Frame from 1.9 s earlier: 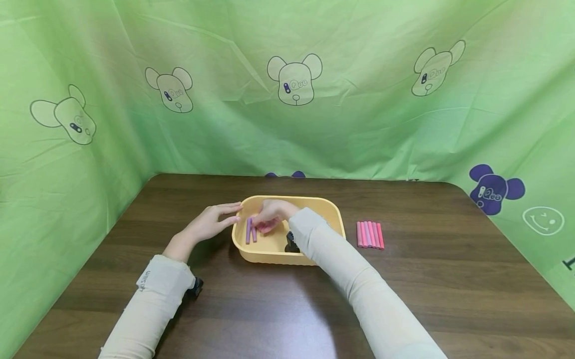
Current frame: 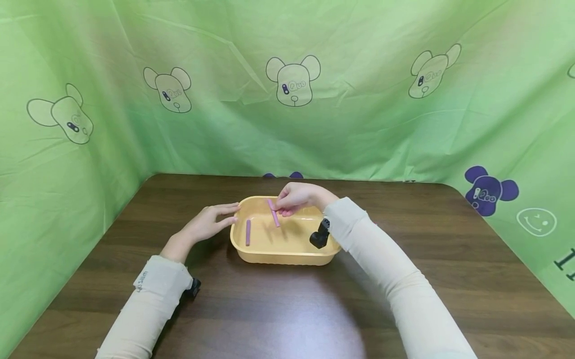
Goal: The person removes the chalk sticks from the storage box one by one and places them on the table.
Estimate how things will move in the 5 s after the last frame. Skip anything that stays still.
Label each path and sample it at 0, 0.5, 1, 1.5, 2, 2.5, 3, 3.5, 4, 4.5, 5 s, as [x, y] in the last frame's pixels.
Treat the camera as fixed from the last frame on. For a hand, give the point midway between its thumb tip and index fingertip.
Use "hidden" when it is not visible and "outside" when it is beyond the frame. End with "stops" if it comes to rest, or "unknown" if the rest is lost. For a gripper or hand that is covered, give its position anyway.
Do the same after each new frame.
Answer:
pinkish lilac chalk stick: [274, 213] [293, 210] [314, 213] [334, 213] [353, 215] [370, 222] [383, 231] [384, 235] stops
right hand: [290, 211] [309, 208] [330, 212] [350, 214] [368, 214] [386, 220] [401, 229] [401, 234] [397, 229] [367, 216] [322, 204]

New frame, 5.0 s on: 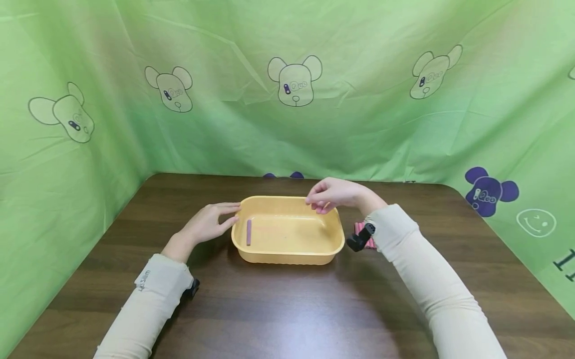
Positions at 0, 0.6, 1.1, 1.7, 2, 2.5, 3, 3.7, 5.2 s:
purple chalk stick: [249, 232] [249, 232] [249, 232] [249, 232] [249, 232] [249, 232] [252, 229] [267, 217] [341, 215]
right hand: [323, 205] [293, 209] [279, 222] [271, 228] [267, 228] [265, 230] [268, 228] [282, 214] [359, 214]

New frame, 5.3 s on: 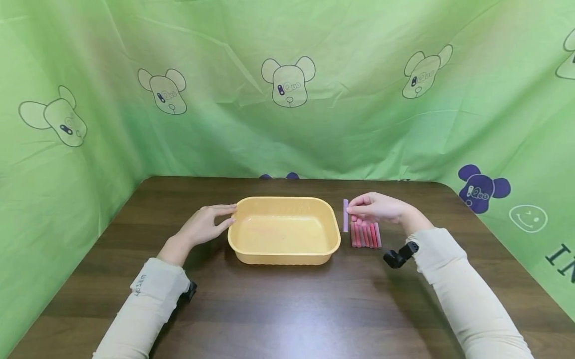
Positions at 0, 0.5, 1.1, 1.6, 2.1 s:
purple chalk stick: [346, 215] [374, 224] [385, 231] stops
right hand: [363, 214] [391, 222] [401, 229] [398, 233] [398, 234]

